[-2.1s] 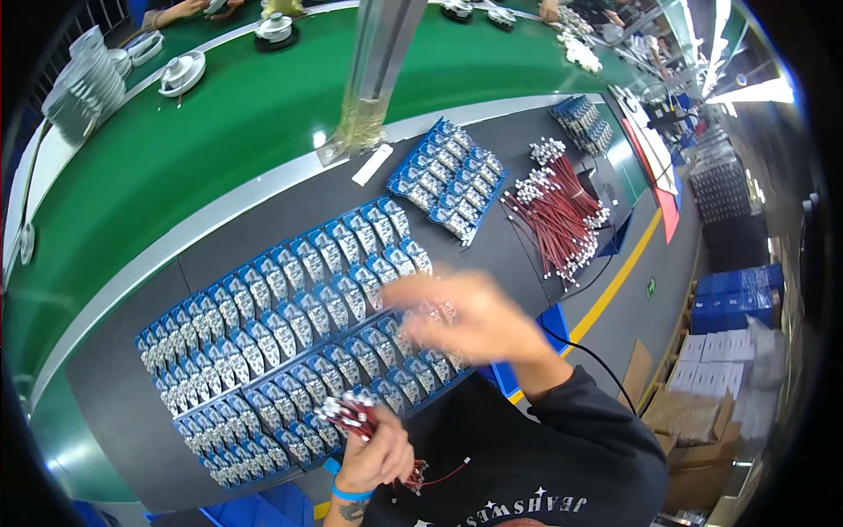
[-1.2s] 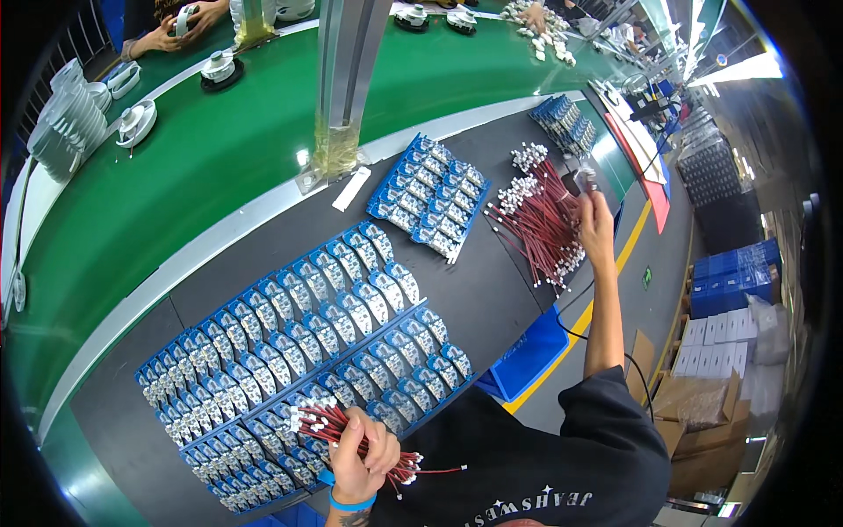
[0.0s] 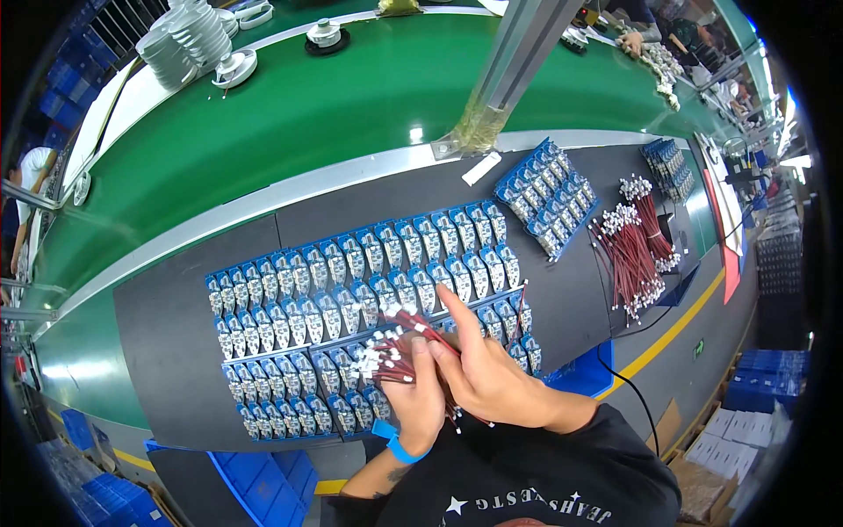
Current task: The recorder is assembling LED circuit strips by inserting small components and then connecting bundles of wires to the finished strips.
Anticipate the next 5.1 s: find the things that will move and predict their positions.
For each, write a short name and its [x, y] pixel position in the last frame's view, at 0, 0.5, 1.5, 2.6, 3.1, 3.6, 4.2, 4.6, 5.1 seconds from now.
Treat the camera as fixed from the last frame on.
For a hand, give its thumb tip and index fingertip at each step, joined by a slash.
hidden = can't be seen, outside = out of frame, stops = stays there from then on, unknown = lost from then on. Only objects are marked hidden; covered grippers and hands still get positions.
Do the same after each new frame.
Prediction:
bundle of red wires with white connectors: [406, 369] [398, 360] [426, 376] [401, 357] [391, 358] [430, 356] [439, 362] [439, 361] [444, 369]
red wire with white connectors: [520, 311] [520, 311] [495, 322] [501, 285] [504, 291] [517, 320] [525, 222] [516, 220] [517, 214]
left hand: [416, 340]/[427, 337] [399, 336]/[412, 327] [432, 350]/[459, 352] [407, 325]/[426, 321] [395, 326]/[411, 317] [464, 337]/[468, 333] [463, 340]/[476, 351] [461, 341]/[476, 350] [469, 346]/[485, 354]
right hand: [437, 354]/[449, 286] [430, 374]/[416, 309] [532, 315]/[540, 304] [543, 251]/[539, 252] [528, 284]/[529, 278] [493, 344]/[485, 325] [521, 219]/[524, 221] [512, 217]/[519, 218] [474, 303]/[473, 292]

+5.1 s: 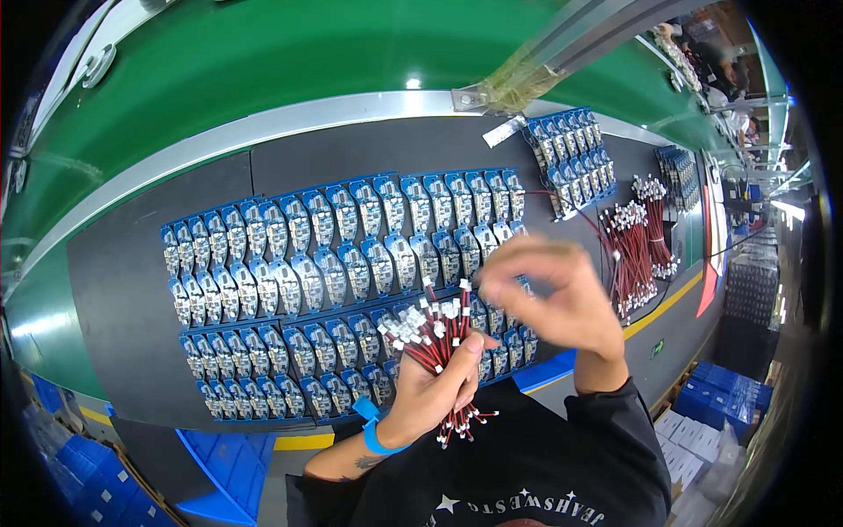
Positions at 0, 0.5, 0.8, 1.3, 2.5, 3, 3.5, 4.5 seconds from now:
bundle of red wires with white connectors: [441, 361] [410, 356] [394, 357] [409, 356] [430, 364] [408, 360] [414, 363] [425, 367]
red wire with white connectors: hidden [532, 311] [554, 214] [580, 160] hidden hidden hidden hidden
red wire with white connectors: hidden hidden hidden hidden [448, 320] [573, 166] [560, 150] [549, 186]
left hand: [474, 340]/[487, 348] [408, 318]/[437, 317] [388, 322]/[415, 312] [418, 326]/[444, 326] [447, 332]/[475, 329] [411, 328]/[438, 326] [422, 331]/[446, 330] [443, 340]/[467, 341]
right hand: [492, 293]/[492, 280] [570, 261]/[574, 245] [554, 161]/[545, 155] [521, 199]/[525, 199] [470, 289]/[468, 283] [513, 193]/[512, 194] [506, 189]/[506, 188] [462, 257]/[464, 246]

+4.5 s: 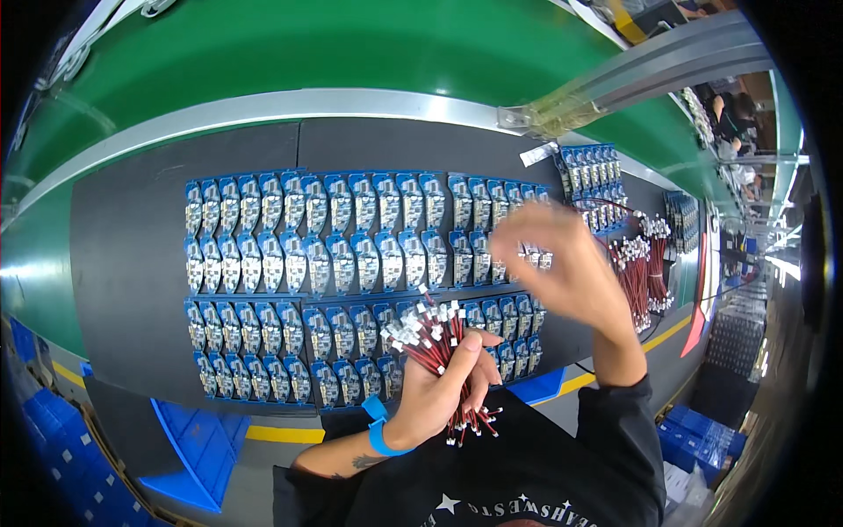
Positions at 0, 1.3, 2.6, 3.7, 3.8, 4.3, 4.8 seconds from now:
bundle of red wires with white connectors: [445, 362] [420, 358] [426, 363] [434, 368] [438, 366] [414, 363] [414, 366]
red wire with white connectors: hidden [522, 200] [521, 190] [516, 203] [515, 200] [559, 205] [559, 205]
red wire with white connectors: hidden hidden hidden hidden hidden [493, 321] [564, 234]
left hand: [468, 337]/[487, 342] [433, 328]/[458, 323] [442, 332]/[465, 331] [456, 340]/[478, 339] [458, 340]/[481, 341] [426, 330]/[451, 319] [423, 333]/[449, 332]
right hand: [500, 259]/[502, 249] [514, 204]/[524, 204] [509, 200]/[515, 204] [511, 210]/[519, 209] [512, 205]/[515, 200] [541, 228]/[527, 227] [496, 208]/[502, 216]

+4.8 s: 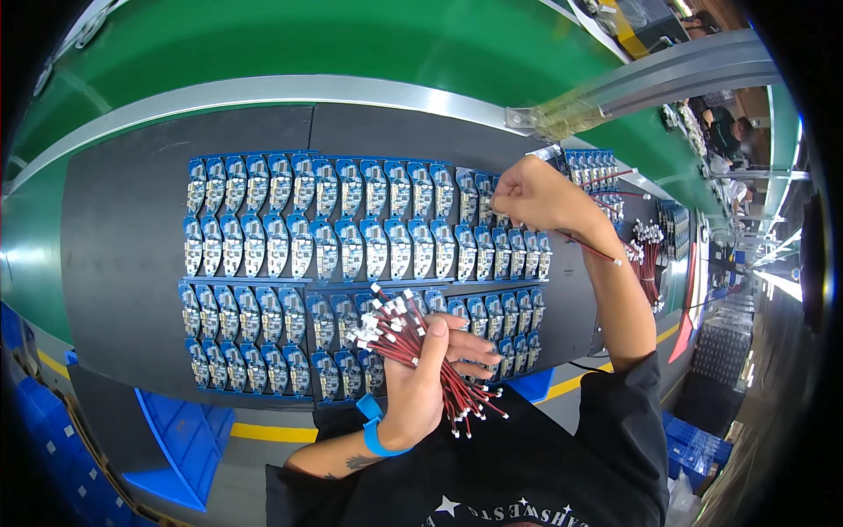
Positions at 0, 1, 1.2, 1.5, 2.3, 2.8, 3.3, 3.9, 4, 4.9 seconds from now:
bundle of red wires with white connectors: [421, 356] [426, 361] [434, 367] [430, 362] [411, 361] [426, 368] [413, 361] [404, 363] [404, 362] [413, 369]
red wire with white connectors: [564, 232] [557, 215] stops
red wire with white connectors: hidden hidden hidden [471, 336] [524, 144] [519, 153] stops
red wire with white connectors: hidden hidden hidden hidden hidden hidden [422, 336] [526, 150] [524, 146] [510, 123]
left hand: [431, 321]/[456, 322] [444, 332]/[470, 334] [457, 345]/[481, 362] [449, 327]/[474, 325] [424, 329]/[450, 327] [453, 357]/[479, 361] [437, 332]/[457, 310] [418, 330]/[444, 324] [421, 332]/[445, 324] [443, 352]/[470, 340]
right hand: [501, 204]/[506, 212] [501, 166]/[507, 162] [515, 344]/[518, 321] [489, 278]/[478, 277] [483, 198]/[485, 203] [471, 342]/[476, 322] [452, 291]/[445, 294] [460, 189]/[469, 198] [458, 188]/[474, 191] [432, 363]/[430, 342]

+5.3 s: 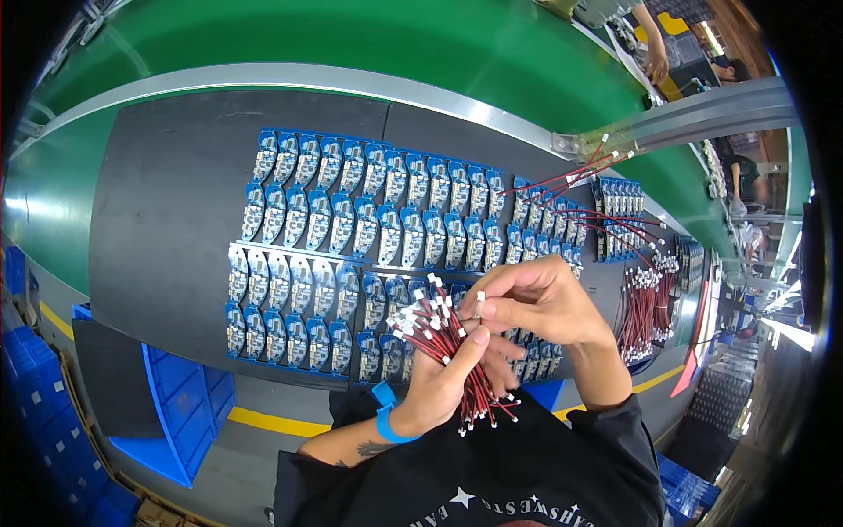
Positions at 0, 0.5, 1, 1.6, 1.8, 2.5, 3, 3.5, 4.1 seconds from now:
bundle of red wires with white connectors: [452, 349] [429, 342] [435, 342] [439, 342] [436, 340] [439, 341] [427, 345] [455, 393] [474, 378]
red wire with white connectors: [477, 337] [562, 224] [555, 202] [556, 199] [561, 206] [559, 196] [549, 186] stops
left hand: [477, 333]/[502, 324] [444, 314]/[466, 305] [457, 317]/[478, 310] [460, 320]/[483, 313] [459, 318]/[482, 312] [463, 320]/[483, 315] [464, 334]/[479, 328] [507, 380]/[505, 385] [492, 384]/[493, 395]
right hand: [485, 310]/[478, 303] [496, 179]/[499, 182] [488, 188]/[497, 190] [493, 189]/[508, 192] [494, 185]/[505, 185] [490, 185]/[499, 180] [482, 192]/[463, 153] [430, 372]/[401, 346] [444, 352]/[474, 336]

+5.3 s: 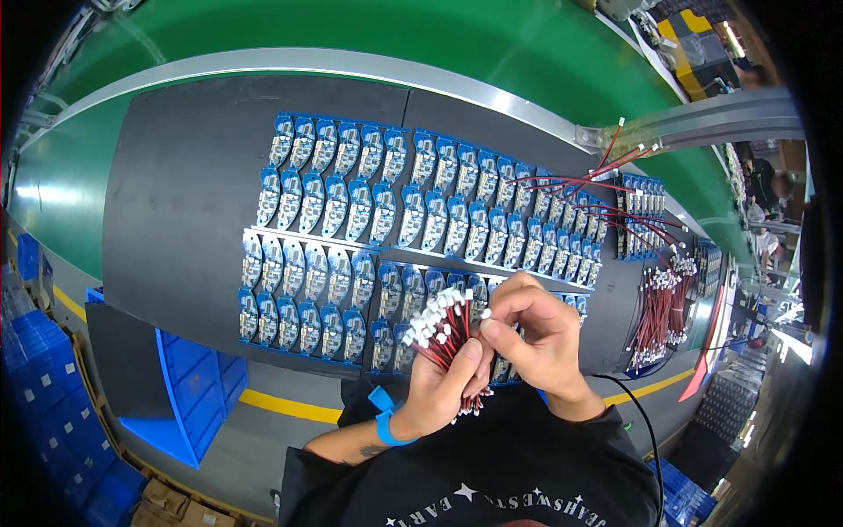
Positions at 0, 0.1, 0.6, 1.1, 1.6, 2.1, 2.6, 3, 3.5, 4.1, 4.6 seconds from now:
bundle of red wires with white connectors: [453, 349] [451, 346] [397, 336] [406, 337] [420, 335] [418, 330] [416, 330] [421, 330] [426, 332] [409, 329] [409, 327]
red wire with white connectors: [479, 332] [476, 329] [576, 224] [571, 205] [541, 169] [500, 105] stops
red wire with white connectors: hidden hidden hidden hidden hidden [463, 301] [563, 192] [543, 176] [520, 152] hidden hidden
red wire with white connectors: hidden hidden hidden hidden hidden hidden hidden hidden [434, 298] [536, 173] [533, 170]
left hand: [475, 343]/[483, 354] [469, 340]/[480, 350] [390, 310]/[411, 309] [405, 315]/[427, 313] [430, 317]/[449, 315] [428, 308]/[445, 299] [424, 308]/[442, 301] [432, 310]/[448, 304] [440, 311]/[456, 296] [412, 305]/[432, 294] [415, 305]/[434, 295]
right hand: [479, 331]/[489, 320] [475, 331]/[482, 319] [502, 169]/[509, 175] [498, 172]/[517, 183] [568, 126]/[567, 142] [479, 225]/[469, 221] [485, 167]/[489, 172] [472, 164]/[484, 169] [439, 291]/[445, 278] [460, 147]/[480, 163] [458, 151]/[473, 163]

